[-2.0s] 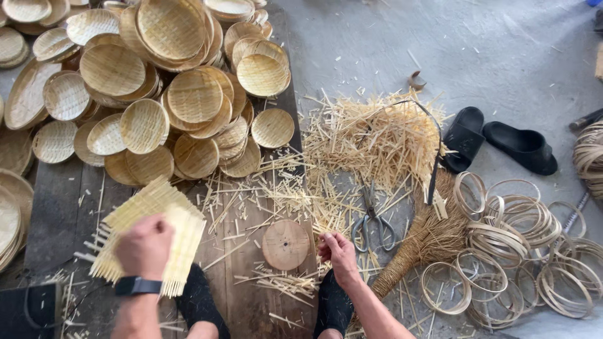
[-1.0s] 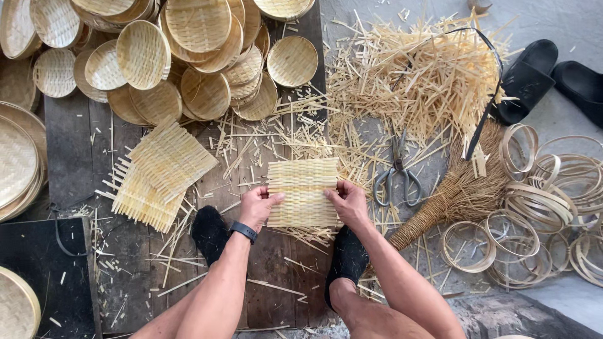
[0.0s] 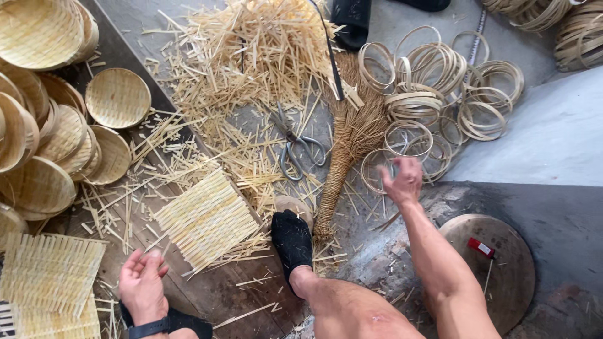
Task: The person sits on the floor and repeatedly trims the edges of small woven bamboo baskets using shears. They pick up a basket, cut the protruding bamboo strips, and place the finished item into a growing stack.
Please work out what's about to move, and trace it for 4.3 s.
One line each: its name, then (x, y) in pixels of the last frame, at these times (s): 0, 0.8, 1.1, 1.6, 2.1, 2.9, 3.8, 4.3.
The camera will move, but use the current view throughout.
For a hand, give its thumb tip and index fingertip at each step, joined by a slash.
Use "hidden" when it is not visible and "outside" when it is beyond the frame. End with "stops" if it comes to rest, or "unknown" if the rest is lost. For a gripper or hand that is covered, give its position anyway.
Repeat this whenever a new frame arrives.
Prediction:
bamboo rim ring: (409, 140) (249, 237) (249, 275) (233, 269) (221, 226) (218, 212) (225, 204) (220, 203)
left hand: (156, 256)/(140, 253) (198, 238)/(215, 231) (141, 257)/(193, 278) (136, 250)/(172, 273) (144, 241)/(161, 249) (162, 234)/(169, 236) (196, 224)/(192, 230) (194, 224)/(186, 227)
right hand: (378, 173)/(392, 165) (227, 279)/(205, 261) (199, 295)/(195, 285) (167, 280)/(167, 266) (193, 205)/(205, 226) (220, 207)/(224, 204) (232, 193)/(240, 192) (230, 193)/(239, 180)

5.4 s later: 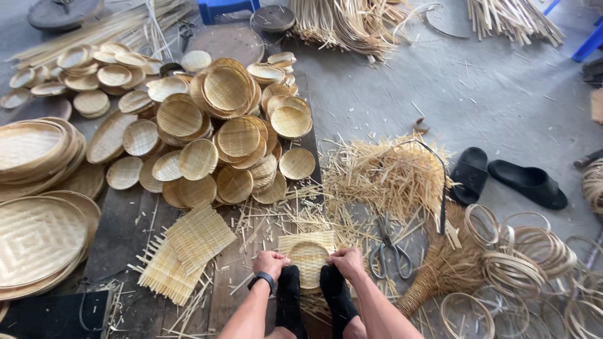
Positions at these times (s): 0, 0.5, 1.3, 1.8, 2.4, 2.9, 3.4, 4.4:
woven bamboo mat (basket body): (307, 257) (316, 250) (315, 254) (314, 243) (313, 251) (324, 235) (321, 237) (330, 233)
bamboo rim ring: (308, 262) (318, 255) (317, 258) (312, 244) (305, 256) (313, 243) (312, 249) (323, 244)
metal shears: (387, 248) (387, 248) (387, 248) (387, 248) (387, 248) (389, 233) (384, 253) (358, 244)
small wooden block: hidden hidden hidden hidden (306, 258) (313, 245) (314, 251) (321, 247)
left hand: (287, 261)/(283, 259) (315, 235)/(315, 232) (317, 232)/(316, 236) (312, 243)/(307, 230) (319, 267)/(305, 241) (319, 257)/(323, 239) (320, 261)/(318, 235) (333, 255)/(313, 230)
right hand: (328, 259)/(333, 257) (308, 273)/(309, 288) (325, 240)/(333, 251) (368, 223)/(373, 222) (379, 270)/(393, 255) (382, 262)/(397, 256) (369, 278)/(379, 273) (358, 261)/(371, 251)

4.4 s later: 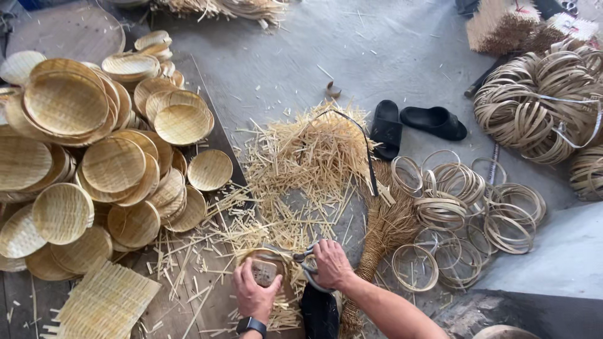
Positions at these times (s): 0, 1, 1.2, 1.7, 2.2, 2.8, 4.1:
woven bamboo mat (basket body): (265, 268) (266, 266) (264, 267) (266, 269) (261, 276) (261, 278) (257, 291)
bamboo rim ring: (265, 268) (266, 267) (264, 268) (266, 270) (261, 277) (261, 278) (257, 292)
metal shears: (301, 257) (300, 255) (301, 253) (300, 252) (299, 256) (302, 260) (287, 272)
small wooden block: (264, 273) (266, 271) (263, 272) (266, 274) (263, 280) (259, 283) (257, 297)
left hand: (280, 276)/(249, 258) (269, 282)/(254, 255) (272, 281)/(254, 256) (270, 285)/(262, 257) (261, 292)/(261, 261) (265, 299)/(260, 269) (269, 305)/(239, 286)
right hand: (309, 269)/(318, 252) (320, 260)/(322, 247) (323, 257)/(324, 246) (320, 255)/(322, 244) (316, 255)/(321, 249) (314, 260)/(324, 259) (308, 280)/(316, 266)

